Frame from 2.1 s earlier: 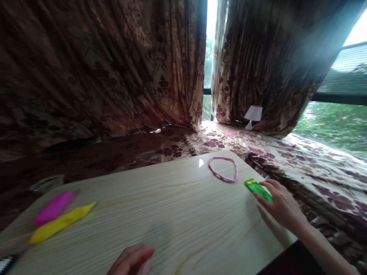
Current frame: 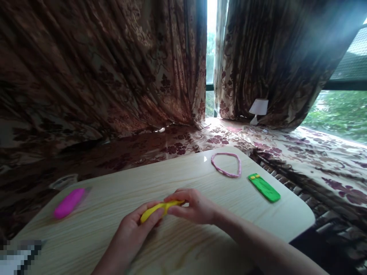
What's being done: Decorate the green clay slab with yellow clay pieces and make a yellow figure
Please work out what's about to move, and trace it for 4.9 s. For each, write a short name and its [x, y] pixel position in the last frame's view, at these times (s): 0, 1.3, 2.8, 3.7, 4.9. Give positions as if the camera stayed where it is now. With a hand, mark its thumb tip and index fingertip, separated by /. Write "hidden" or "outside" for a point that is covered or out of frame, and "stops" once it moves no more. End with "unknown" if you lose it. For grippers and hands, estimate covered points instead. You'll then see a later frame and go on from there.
large yellow clay lump: [159, 209] outside outside outside [58, 265]
left hand: [162, 210]/[163, 202] outside outside [98, 236]/[109, 227] [87, 210]/[95, 202]
right hand: [170, 212]/[164, 203] outside/[159, 253] [168, 264]/[164, 247] [205, 225]/[204, 209] [199, 216]/[192, 208]

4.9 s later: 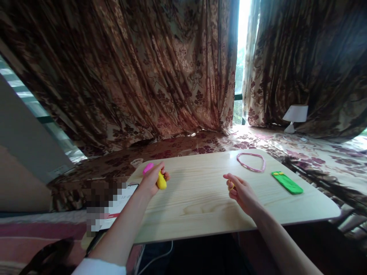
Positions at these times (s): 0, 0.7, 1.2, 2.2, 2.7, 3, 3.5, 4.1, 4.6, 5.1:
large yellow clay lump: [162, 181] [165, 173] stops
rolled yellow clay strip: [232, 186] [209, 189] [207, 191] [204, 196] [198, 194] [199, 193] [198, 204] [196, 218] [203, 209] [209, 201]
left hand: [168, 164]/[169, 164] [204, 188]/[208, 186] [208, 196]/[213, 196] [207, 198]/[213, 194] [205, 197]/[211, 197] [210, 197]/[214, 193] [194, 189]/[213, 182] [187, 190]/[203, 180] [185, 192]/[201, 180] [204, 199]/[214, 191]
right hand: [226, 178]/[221, 175] [211, 188]/[207, 182] [210, 204]/[200, 201] [226, 213]/[216, 225] [227, 213]/[219, 226] [226, 196]/[213, 192] [201, 209]/[197, 183] [196, 213]/[194, 188] [191, 212]/[191, 184] [205, 177]/[204, 165]

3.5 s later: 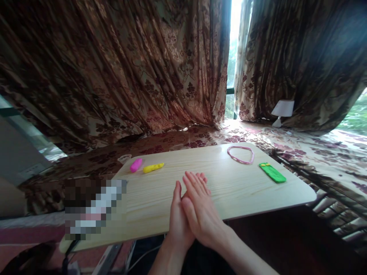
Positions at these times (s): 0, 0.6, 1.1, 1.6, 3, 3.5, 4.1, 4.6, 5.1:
rolled yellow clay strip: [187, 198] [185, 212] [192, 203] [198, 195] hidden [192, 202] [193, 197] [197, 201] [195, 197]
left hand: [183, 183]/[203, 176] [176, 185]/[192, 174] [173, 186]/[191, 174] [193, 193]/[203, 184] [178, 183]/[188, 171] [182, 183]/[195, 171] [183, 181]/[199, 171] [188, 191]/[197, 188] [199, 197]/[198, 191]
right hand: [189, 203]/[186, 178] [185, 207]/[183, 183] [179, 206]/[180, 179] [194, 171]/[194, 159] [176, 193]/[177, 170] [179, 189]/[180, 169] [184, 181]/[185, 165] [207, 167]/[203, 161] [206, 200]/[203, 196]

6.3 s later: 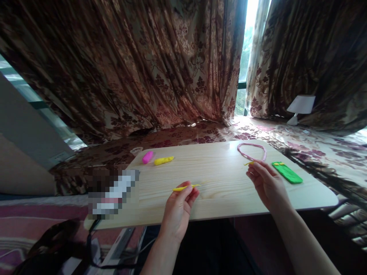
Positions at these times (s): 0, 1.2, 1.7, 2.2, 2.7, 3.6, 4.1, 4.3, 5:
rolled yellow clay strip: [185, 188] [195, 189] [197, 191] [197, 191] [197, 192] [205, 192] [206, 196] [207, 198] [209, 203]
small yellow clay scrap: [250, 163] hidden hidden hidden hidden hidden [235, 191] stops
small yellow clay scrap: hidden hidden hidden [207, 191] [206, 193] [221, 192] [230, 192] stops
left hand: [193, 188]/[189, 183] [204, 189]/[202, 186] [205, 191]/[207, 190] [202, 190]/[206, 188] [203, 189]/[208, 191] [211, 192]/[211, 187] [187, 176]/[209, 167] [183, 177]/[203, 168] [210, 194]/[216, 190]
right hand: [254, 164]/[251, 162] [211, 191]/[209, 189] [213, 192]/[210, 193] [213, 194]/[208, 192] [212, 197]/[208, 195] [220, 169]/[213, 157] [199, 185]/[204, 161] [189, 195]/[195, 166] [221, 163]/[204, 166]

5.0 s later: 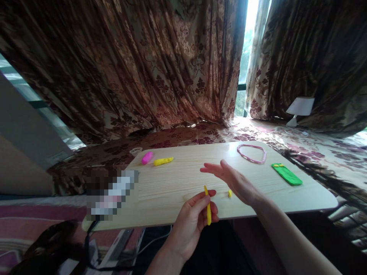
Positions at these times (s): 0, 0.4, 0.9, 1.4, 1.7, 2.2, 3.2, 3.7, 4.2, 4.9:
rolled yellow clay strip: [208, 205] [207, 210] [201, 217] [200, 215] [201, 195] [209, 194] [204, 210] [203, 210] [202, 205] [202, 211]
left hand: [209, 196]/[216, 192] [209, 201]/[219, 198] [206, 194]/[214, 201] [204, 194]/[211, 201] [193, 191]/[197, 185] [199, 194]/[204, 190] [205, 195]/[213, 204] [204, 194]/[212, 202] [204, 193]/[213, 199] [205, 194]/[213, 195]
right hand: [221, 165]/[203, 167] [219, 178]/[199, 182] [215, 187]/[198, 185] [214, 189]/[201, 180] [212, 205]/[207, 188] [218, 193]/[211, 189] [216, 191]/[200, 183] [214, 194]/[199, 182] [209, 196]/[201, 188] [209, 193]/[203, 187]

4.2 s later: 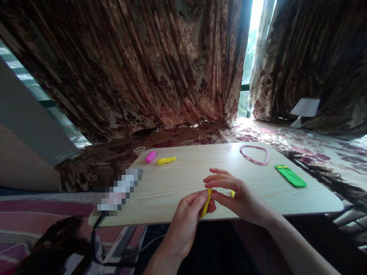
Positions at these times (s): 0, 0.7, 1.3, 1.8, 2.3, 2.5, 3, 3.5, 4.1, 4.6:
rolled yellow clay strip: [206, 203] [206, 209] [211, 200] [215, 194] [212, 203] [211, 194] [218, 192] [218, 192] [209, 189] [209, 182]
small yellow clay scrap: [233, 194] [233, 194] [233, 194] [233, 194] [233, 194] [233, 194] [233, 194] [233, 194] [233, 194] [224, 178]
left hand: [208, 192]/[217, 198] [209, 193]/[216, 194] [193, 185]/[214, 174] [208, 187]/[214, 183] [211, 191]/[211, 186] [204, 189]/[203, 184] [205, 188]/[208, 185] [210, 189]/[211, 185] [204, 181]/[207, 173] [212, 177]/[214, 171]
right hand: [213, 195]/[205, 187] [213, 192]/[207, 186] [193, 189]/[197, 164] [210, 170]/[211, 158] [223, 177]/[216, 172] [217, 201]/[216, 189] [224, 198]/[219, 192] [226, 199]/[219, 190] [241, 193]/[236, 188] [227, 180]/[224, 180]

